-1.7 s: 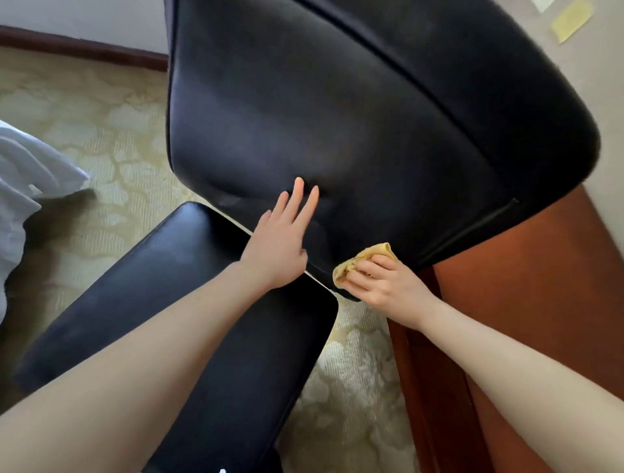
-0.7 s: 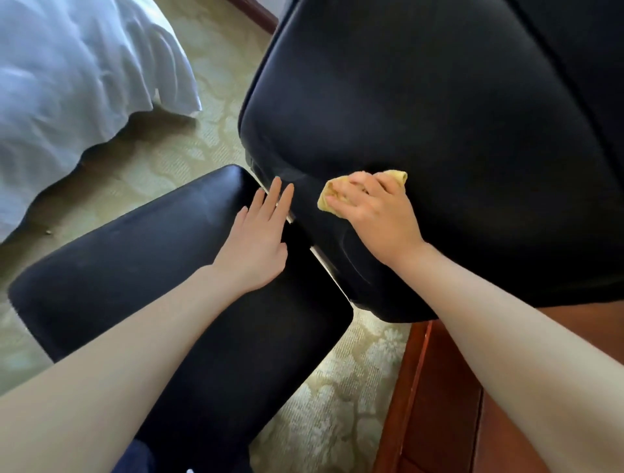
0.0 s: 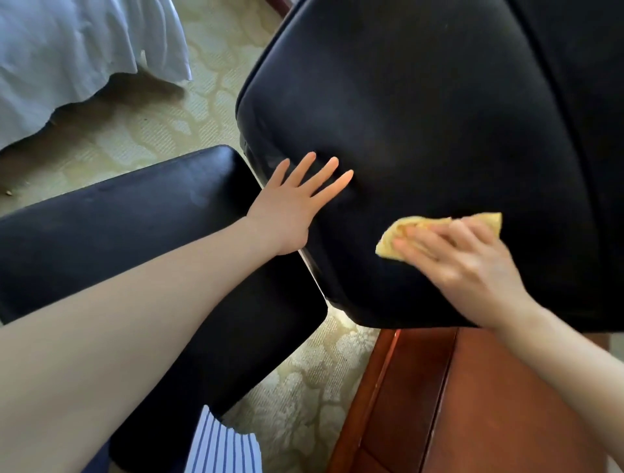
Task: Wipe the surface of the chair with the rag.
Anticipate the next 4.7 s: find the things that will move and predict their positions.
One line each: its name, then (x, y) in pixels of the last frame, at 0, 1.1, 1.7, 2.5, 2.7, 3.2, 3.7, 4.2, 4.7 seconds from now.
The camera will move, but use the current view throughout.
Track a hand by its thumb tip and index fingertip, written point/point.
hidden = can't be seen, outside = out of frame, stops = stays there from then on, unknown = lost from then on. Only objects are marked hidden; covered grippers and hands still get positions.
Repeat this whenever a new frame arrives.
yellow rag: (429, 230) (323, 228) (335, 181) (260, 87) (267, 135) (326, 259) (374, 236) (325, 146) (339, 283)
black leather office chair: (351, 205) (301, 192) (326, 193) (289, 184) (286, 199) (312, 208) (333, 204) (318, 217) (328, 216)
left hand: (302, 215)/(350, 163) (263, 184)/(249, 119) (298, 168)/(278, 126) (197, 131)/(195, 114) (214, 146)/(214, 127) (283, 186)/(266, 144) (305, 184)/(290, 141) (282, 186)/(286, 139) (294, 192)/(274, 146)
right hand: (427, 237)/(407, 231) (325, 257)/(318, 259) (342, 186)/(331, 187) (227, 109)/(233, 123) (246, 162)/(251, 159) (320, 286)/(319, 280) (365, 252)/(352, 248) (319, 152)/(303, 150) (337, 306)/(336, 305)

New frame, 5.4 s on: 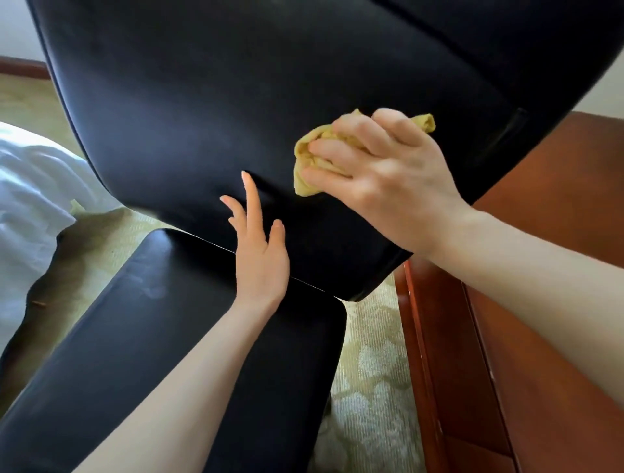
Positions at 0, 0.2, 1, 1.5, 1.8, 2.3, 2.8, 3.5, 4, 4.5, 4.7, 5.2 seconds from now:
yellow rag: (331, 151) (277, 97) (339, 278) (367, 345) (340, 306) (350, 292) (372, 192) hidden hidden hidden hidden hidden
black leather office chair: (293, 205) (277, 202) (271, 189) (304, 192) (318, 188) (287, 182) (211, 133) hidden (117, 11) (248, 161) (250, 192) (259, 302)
left hand: (273, 216)/(241, 166) (265, 233)/(242, 176) (302, 270)/(319, 205) (324, 282)/(395, 251) (320, 274)/(398, 252) (312, 271)/(379, 241) (305, 204)/(386, 155) unknown
right hand: (337, 155)/(324, 171) (273, 116)/(258, 132) (322, 295)/(313, 296) (371, 341)/(382, 328) (381, 289)/(353, 300) (367, 283)/(369, 269) (400, 169)/(402, 156) unknown

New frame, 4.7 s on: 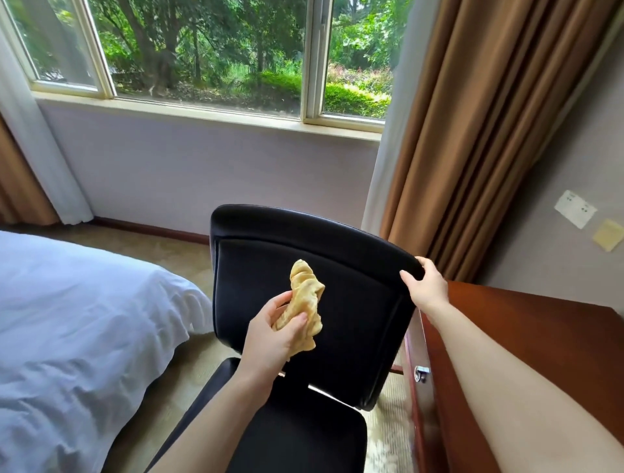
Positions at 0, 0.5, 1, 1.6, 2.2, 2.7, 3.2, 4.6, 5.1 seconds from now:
yellow rag: (302, 307) (291, 340) outside hidden outside outside outside outside (5, 308)
black leather office chair: (312, 346) (310, 392) outside outside outside outside outside outside (7, 371)
left hand: (307, 316)/(301, 292) (291, 358)/(296, 332) (274, 469)/outside unknown
right hand: (403, 271)/(413, 260) (457, 351)/(483, 333) outside unknown

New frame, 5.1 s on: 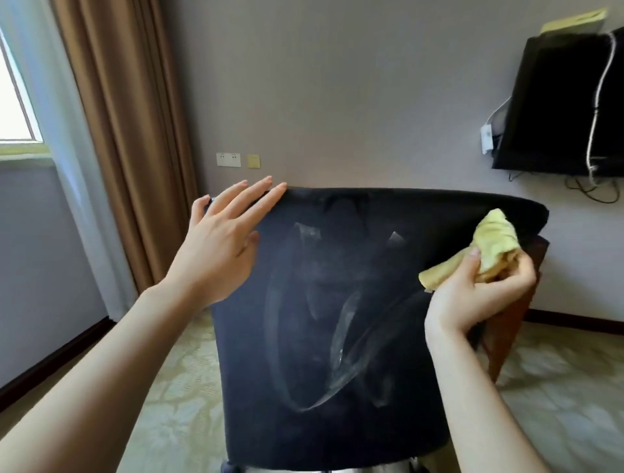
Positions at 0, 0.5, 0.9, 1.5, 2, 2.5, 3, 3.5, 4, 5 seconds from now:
yellow rag: (328, 211) (311, 222) (275, 256) (294, 274) (327, 306) (377, 325) (531, 273) (428, 248) (497, 257) (507, 199)
black leather office chair: (346, 322) (349, 303) (351, 313) (353, 323) (353, 323) (353, 323) (357, 322) (359, 303) stops
left hand: (249, 233)/(276, 179) (222, 250)/(240, 189) (210, 243)/(234, 181) (293, 274)/(307, 271) (309, 277)/(341, 261) (343, 283)/(371, 278) (389, 275)/(407, 229) (360, 251)/(397, 190) (356, 259)/(391, 195) (342, 265)/(358, 192)

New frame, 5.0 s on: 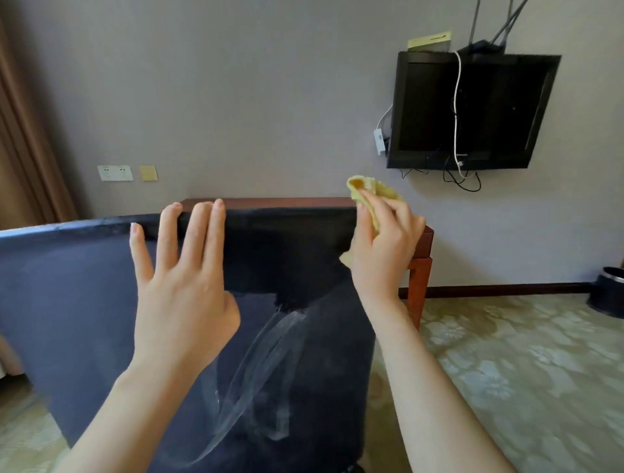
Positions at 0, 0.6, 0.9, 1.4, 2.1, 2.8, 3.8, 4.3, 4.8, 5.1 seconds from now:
yellow rag: (369, 203) (382, 206) (301, 196) (111, 202) (346, 208) (97, 234) (119, 267) (143, 369) (166, 325) (39, 278)
black leather office chair: (234, 341) (212, 349) (216, 347) (213, 346) (228, 365) (241, 360) (235, 353) (226, 348) (232, 347) (225, 340)
left hand: (202, 299)/(208, 211) (191, 287)/(216, 211) (57, 250)/(46, 212) outside/(16, 212) (61, 339)/(31, 236) (76, 397)/(29, 299) (90, 423)/(70, 330) (52, 439)/(59, 341) (58, 441)/(56, 347) (47, 456)/(52, 357)
right hand: (362, 203)/(363, 189) (388, 196)/(388, 192) (272, 191)/(278, 181) (68, 213)/(57, 209) (347, 191)/(349, 177) (61, 257)/(36, 239) (118, 294)/(84, 297) (132, 391)/(107, 400) (160, 340)/(137, 348) (21, 307)/outside

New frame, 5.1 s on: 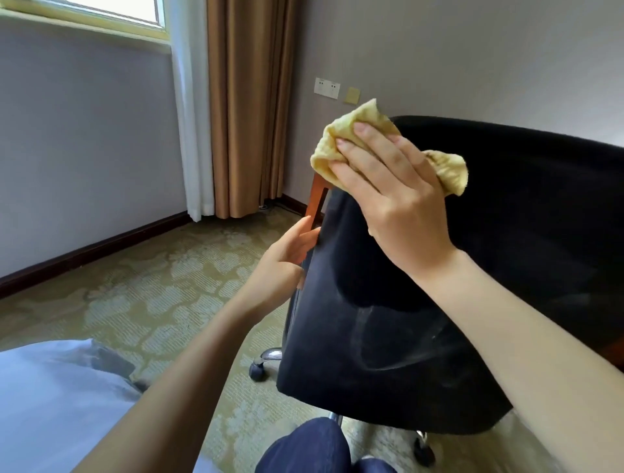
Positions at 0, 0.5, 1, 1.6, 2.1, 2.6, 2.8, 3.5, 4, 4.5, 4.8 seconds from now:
yellow rag: (375, 148) (330, 277) (425, 305) (429, 150) (401, 324) (491, 263) (497, 197) (403, 299) (496, 306) (479, 213) (415, 274)
black leather office chair: (439, 278) (424, 260) (449, 270) (439, 268) (426, 266) (429, 273) (428, 266) (420, 260) stops
left hand: (295, 286)/(310, 218) (280, 278)/(283, 217) (355, 309)/(356, 233) (328, 282)/(325, 211) (339, 284)/(357, 207) (357, 286)/(373, 212) (357, 284)/(376, 209) (336, 271)/(349, 200) (353, 269)/(354, 200) (373, 280)/(382, 209) (360, 276)/(372, 207)
right hand: (353, 168)/(334, 153) (315, 285)/(302, 280) (429, 315)/(405, 314) (404, 166)/(384, 156) (396, 338)/(376, 326) (485, 272)/(456, 270) (473, 211)/(449, 208) (392, 310)/(377, 301) (485, 318)/(465, 309) (452, 226)/(434, 224) (394, 283)/(388, 273)

